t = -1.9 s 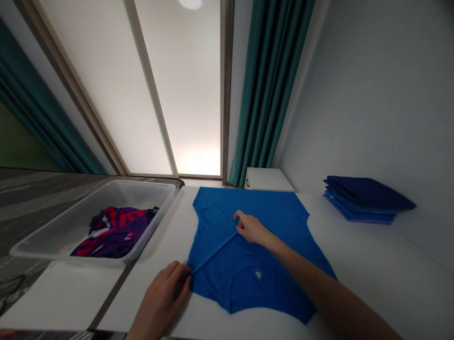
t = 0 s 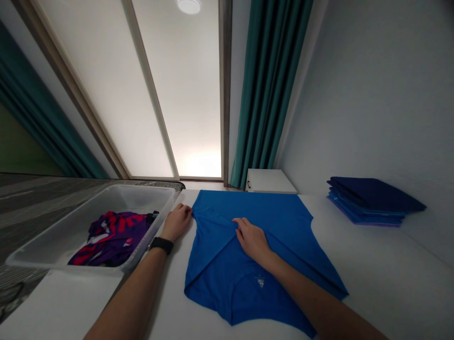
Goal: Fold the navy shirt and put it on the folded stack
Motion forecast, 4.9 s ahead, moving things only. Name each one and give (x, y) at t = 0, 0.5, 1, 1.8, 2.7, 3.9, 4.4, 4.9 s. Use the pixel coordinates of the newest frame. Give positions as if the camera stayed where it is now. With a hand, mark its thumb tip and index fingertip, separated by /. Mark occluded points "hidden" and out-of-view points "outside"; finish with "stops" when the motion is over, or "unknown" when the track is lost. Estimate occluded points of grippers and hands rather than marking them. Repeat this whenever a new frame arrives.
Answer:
left hand: (190, 211)/(191, 213) (202, 213)/(202, 212) (201, 212)/(202, 208) (205, 225)/(209, 213) (187, 218)/(194, 212) (201, 267)/(205, 238) (187, 285)/(192, 250) (179, 314)/(198, 277)
right hand: (238, 229)/(233, 221) (232, 239)/(224, 234) (245, 228)/(232, 221) (229, 231)/(219, 222) (201, 232)/(197, 218) (213, 244)/(213, 225) (206, 237)/(203, 220) (194, 256)/(193, 231)

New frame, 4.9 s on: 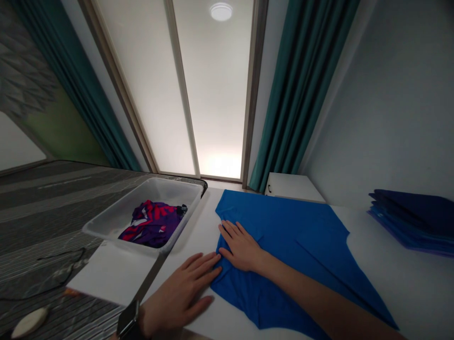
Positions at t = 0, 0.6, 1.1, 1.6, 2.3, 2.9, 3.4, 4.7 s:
left hand: (208, 301)/(226, 270) (204, 319)/(226, 275) (218, 239)/(223, 221) (223, 232)/(226, 216) (224, 235)/(226, 216) unknown
right hand: (220, 250)/(219, 227) (223, 229)/(223, 215) (223, 234)/(221, 218) (227, 232)/(221, 219) (234, 236)/(221, 234) (227, 237)/(225, 220) (229, 235)/(226, 221) unknown

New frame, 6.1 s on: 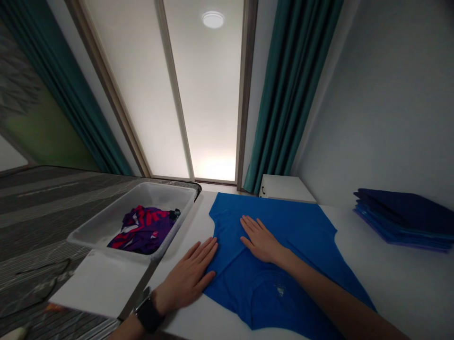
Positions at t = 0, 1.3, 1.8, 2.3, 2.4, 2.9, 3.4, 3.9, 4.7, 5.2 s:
blue T-shirt: (272, 241) (272, 241) (272, 241) (272, 241) (272, 241) (272, 241) (271, 242) (271, 250) stops
left hand: (214, 272)/(221, 245) (253, 316)/(266, 278) (255, 317)/(268, 279) (253, 262)/(256, 234) (254, 268)/(256, 238) unknown
right hand: (240, 237)/(240, 220) (296, 294)/(284, 267) (295, 307)/(285, 271) (290, 269)/(287, 243) (289, 275)/(289, 246) (290, 280)/(293, 251) unknown

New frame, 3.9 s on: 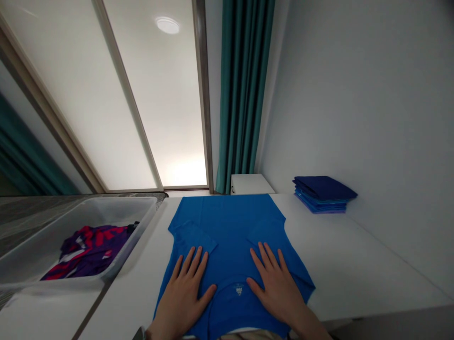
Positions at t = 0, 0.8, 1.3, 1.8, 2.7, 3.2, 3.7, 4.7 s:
left hand: (212, 285)/(210, 252) (214, 250)/(211, 230) (200, 219)/(198, 210) unknown
right hand: (248, 279)/(251, 249) (241, 248)/(244, 228) (252, 215)/(255, 207) (253, 217)/(256, 207) (255, 222)/(258, 211) (255, 219)/(257, 211) (228, 211)/(226, 204) (210, 209)/(207, 206)

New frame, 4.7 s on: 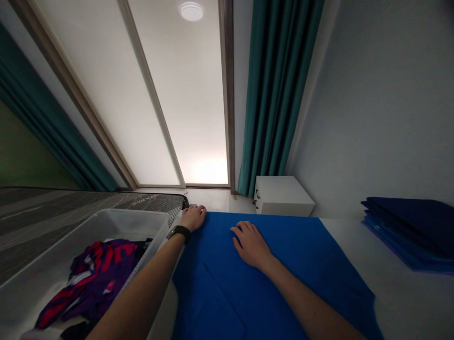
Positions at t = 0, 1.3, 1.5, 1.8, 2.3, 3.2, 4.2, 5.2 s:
blue T-shirt: (264, 285) (264, 286) (264, 286) (262, 286) (263, 287) (262, 287) (260, 284) (256, 280)
left hand: (205, 209)/(206, 210) (210, 230)/(215, 232) (211, 234)/(216, 232) (209, 232)/(215, 234) (204, 234)/(212, 236) (205, 230)/(208, 219) (213, 227)/(215, 226) (229, 229)/(234, 230)
right hand: (234, 237)/(230, 230) (235, 236)/(230, 231) (235, 237)/(230, 231) (228, 225)/(226, 227) (207, 218)/(209, 212) (214, 245)/(214, 247) (223, 234)/(217, 233) (249, 217)/(244, 216)

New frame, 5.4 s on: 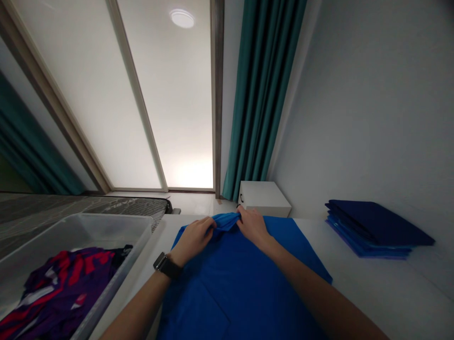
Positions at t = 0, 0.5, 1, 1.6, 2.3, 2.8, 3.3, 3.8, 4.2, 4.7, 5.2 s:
blue T-shirt: (238, 279) (237, 278) (240, 275) (241, 275) (240, 276) (243, 277) (240, 267) (240, 269) (242, 273) stops
left hand: (211, 229)/(217, 228) (219, 245)/(228, 241) (219, 242)/(228, 241) (219, 242)/(228, 240) (219, 242)/(228, 240) (198, 203)/(202, 198) (182, 177)/(184, 177) (186, 185)/(185, 182) (178, 199)/(182, 202) (181, 226)/(182, 225) (183, 233)/(183, 228)
right hand: (239, 217)/(237, 215) (242, 246)/(233, 244) (290, 216)/(291, 216) (284, 240)/(283, 244) (285, 218)/(282, 216) (296, 200)/(291, 195) (301, 186)/(298, 185) (297, 189)/(295, 186) (301, 205)/(298, 209) (305, 237)/(298, 232) (303, 233)/(301, 236)

